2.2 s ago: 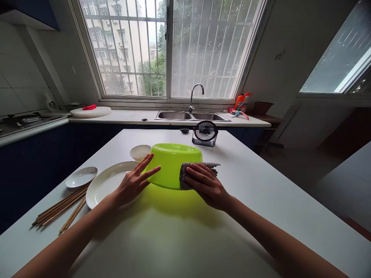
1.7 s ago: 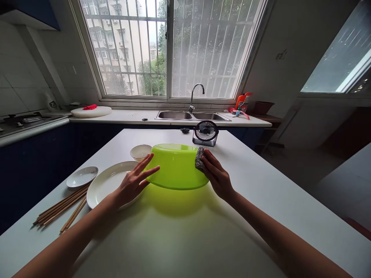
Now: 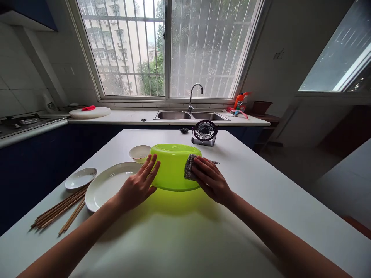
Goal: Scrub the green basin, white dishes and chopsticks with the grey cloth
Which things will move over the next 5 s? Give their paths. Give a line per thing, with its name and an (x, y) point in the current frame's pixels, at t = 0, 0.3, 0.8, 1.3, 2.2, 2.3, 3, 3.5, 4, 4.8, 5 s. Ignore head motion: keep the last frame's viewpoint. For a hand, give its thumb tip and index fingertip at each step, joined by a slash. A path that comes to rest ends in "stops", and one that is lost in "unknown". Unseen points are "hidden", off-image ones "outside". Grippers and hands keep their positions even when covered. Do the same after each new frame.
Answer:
grey cloth: (193, 168) (193, 165) (190, 174) (194, 164) (193, 173) (191, 173) (187, 177) (196, 162) (189, 179) (197, 162) (196, 163)
left hand: (155, 181)/(160, 163) (156, 184)/(160, 165) (151, 179)/(153, 159) (151, 183)/(154, 161) (146, 177)/(150, 157) (148, 178)/(152, 156) (159, 184)/(161, 157) (160, 188)/(157, 158) (158, 186)/(156, 157) (151, 184)/(153, 158) (148, 179)/(153, 157)
right hand: (198, 178)/(192, 168) (198, 175)/(192, 165) (195, 186)/(184, 178) (200, 174)/(194, 164) (194, 186)/(185, 178) (193, 186)/(184, 179) (186, 195)/(176, 186) (202, 173)/(196, 161) (192, 194)/(179, 188) (199, 173)/(197, 158) (199, 173)/(196, 159)

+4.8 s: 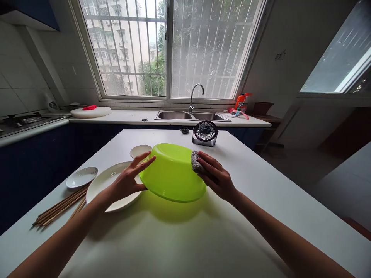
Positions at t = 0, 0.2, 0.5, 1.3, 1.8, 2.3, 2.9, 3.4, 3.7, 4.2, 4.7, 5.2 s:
grey cloth: (198, 162) (198, 163) (198, 164) (194, 169) (193, 169) (190, 162) (167, 152) (193, 163) (194, 155) (180, 144) (160, 155) (171, 153)
left hand: (152, 184)/(154, 158) (149, 179)/(154, 157) (146, 170)/(149, 154) (162, 180)/(150, 147) (167, 188)/(152, 150) (167, 189)/(151, 151) (166, 189)/(149, 152) (171, 196)/(152, 158) (174, 199)/(153, 161) stops
right hand: (201, 173)/(199, 158) (201, 173)/(198, 159) (201, 173)/(198, 159) (196, 178)/(194, 164) (195, 179)/(192, 165) (192, 167)/(186, 154) (172, 159)/(162, 147) (197, 171)/(187, 160) (196, 159)/(189, 149) (178, 146)/(173, 140) (163, 160)/(152, 153) (172, 157)/(163, 149)

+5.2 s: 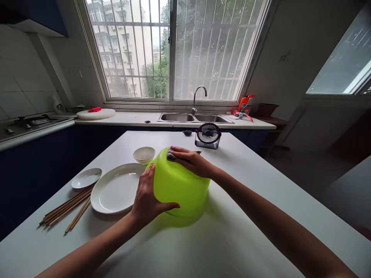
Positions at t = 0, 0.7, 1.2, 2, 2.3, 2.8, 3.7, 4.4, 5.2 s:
green plastic basin: (180, 181) (180, 182) (179, 181) (178, 180) (176, 178) (174, 174) (169, 167) (176, 150) (178, 157)
grey cloth: (174, 156) (187, 161) (195, 162) (213, 160) (214, 171) (225, 200) (227, 203) stops
left hand: (177, 202)/(156, 165) (175, 201)/(156, 164) (175, 200)/(157, 163) (173, 196)/(154, 161) (170, 191)/(151, 160) (168, 185)/(148, 158) (157, 172)/(143, 153) (139, 157)/(144, 151) (145, 164)/(142, 149)
right hand: (176, 160)/(167, 152) (189, 167)/(179, 158) (197, 167)/(189, 157) (211, 161)/(205, 156) (211, 172)/(205, 173) (212, 195)/(214, 195) (201, 176)/(194, 172) (213, 162)/(206, 158) (214, 156)/(210, 157)

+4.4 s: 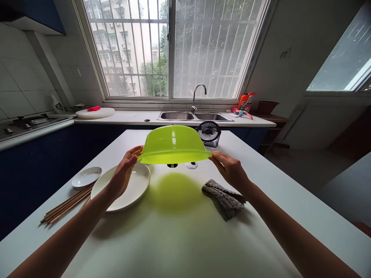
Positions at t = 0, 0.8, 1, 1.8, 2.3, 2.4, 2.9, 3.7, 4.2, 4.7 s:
green plastic basin: (174, 147) (176, 155) (176, 157) (179, 165) (181, 167) (181, 167) (189, 163) (226, 156) (242, 155) (249, 158)
left hand: (137, 155)/(142, 148) (143, 161)/(140, 147) (144, 164)/(140, 147) (150, 182)/(146, 146) (155, 182)/(149, 147) (157, 177)/(151, 148) (173, 160)/(160, 148) (220, 156)/(202, 146) (232, 162)/(217, 146) (235, 163)/(221, 148)
right hand: (211, 158)/(205, 155) (212, 153)/(208, 154) (212, 153)/(208, 156) (211, 156)/(209, 160) (210, 155)/(214, 154) (211, 156)/(214, 154) (223, 156)/(217, 153) (242, 166)/(232, 159) (253, 169)/(243, 166) (256, 170)/(248, 167)

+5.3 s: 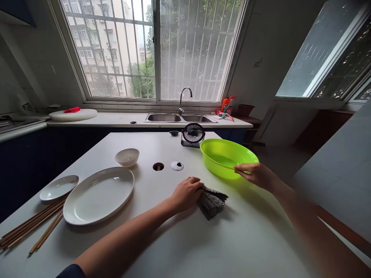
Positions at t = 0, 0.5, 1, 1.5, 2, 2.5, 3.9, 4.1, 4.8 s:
grey cloth: (210, 201) (207, 202) (190, 198) stops
large white oval plate: (100, 195) (100, 195) (100, 195) (100, 195) (100, 195) (102, 194) (149, 191) (153, 193) (156, 195)
left hand: (201, 190)/(206, 188) (199, 197)/(202, 191) (180, 195)/(182, 192) (112, 178)/(117, 177) (107, 192)/(111, 190) (97, 190)/(94, 180) (137, 178)/(136, 170) (141, 179)/(140, 173) (142, 181)/(141, 175)
right hand: (236, 172)/(230, 171) (222, 174)/(217, 167) (198, 202)/(191, 193) (177, 189)/(172, 184) (131, 195)/(124, 184) (119, 209)/(121, 183) (170, 207)/(167, 173) (174, 207)/(171, 173) (176, 209)/(173, 174)

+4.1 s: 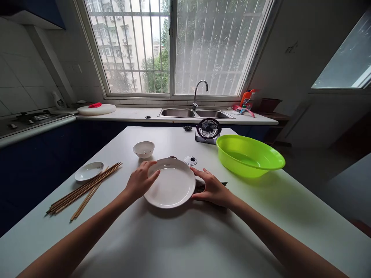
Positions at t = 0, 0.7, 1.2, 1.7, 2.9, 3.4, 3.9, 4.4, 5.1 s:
grey cloth: (206, 189) (206, 189) (207, 190) (209, 177) (176, 171) (176, 172) (172, 164) (166, 163) (154, 165)
large white oval plate: (169, 183) (171, 185) (170, 184) (170, 184) (168, 185) (168, 183) (169, 183) (165, 179) (162, 179)
left hand: (158, 169)/(157, 163) (159, 171)/(158, 166) (148, 169)/(148, 162) (145, 180)/(146, 171) (157, 211)/(149, 170) (153, 203)/(157, 200) (154, 203)/(157, 203) (150, 193)/(151, 195) (147, 191)/(147, 195)
right hand: (190, 198)/(186, 166) (191, 200)/(188, 167) (204, 201)/(197, 178) (210, 177)/(204, 172) (176, 176)/(170, 169) (176, 176)/(170, 169) (173, 169)/(168, 165) (166, 169)/(165, 169) (153, 169)/(153, 170)

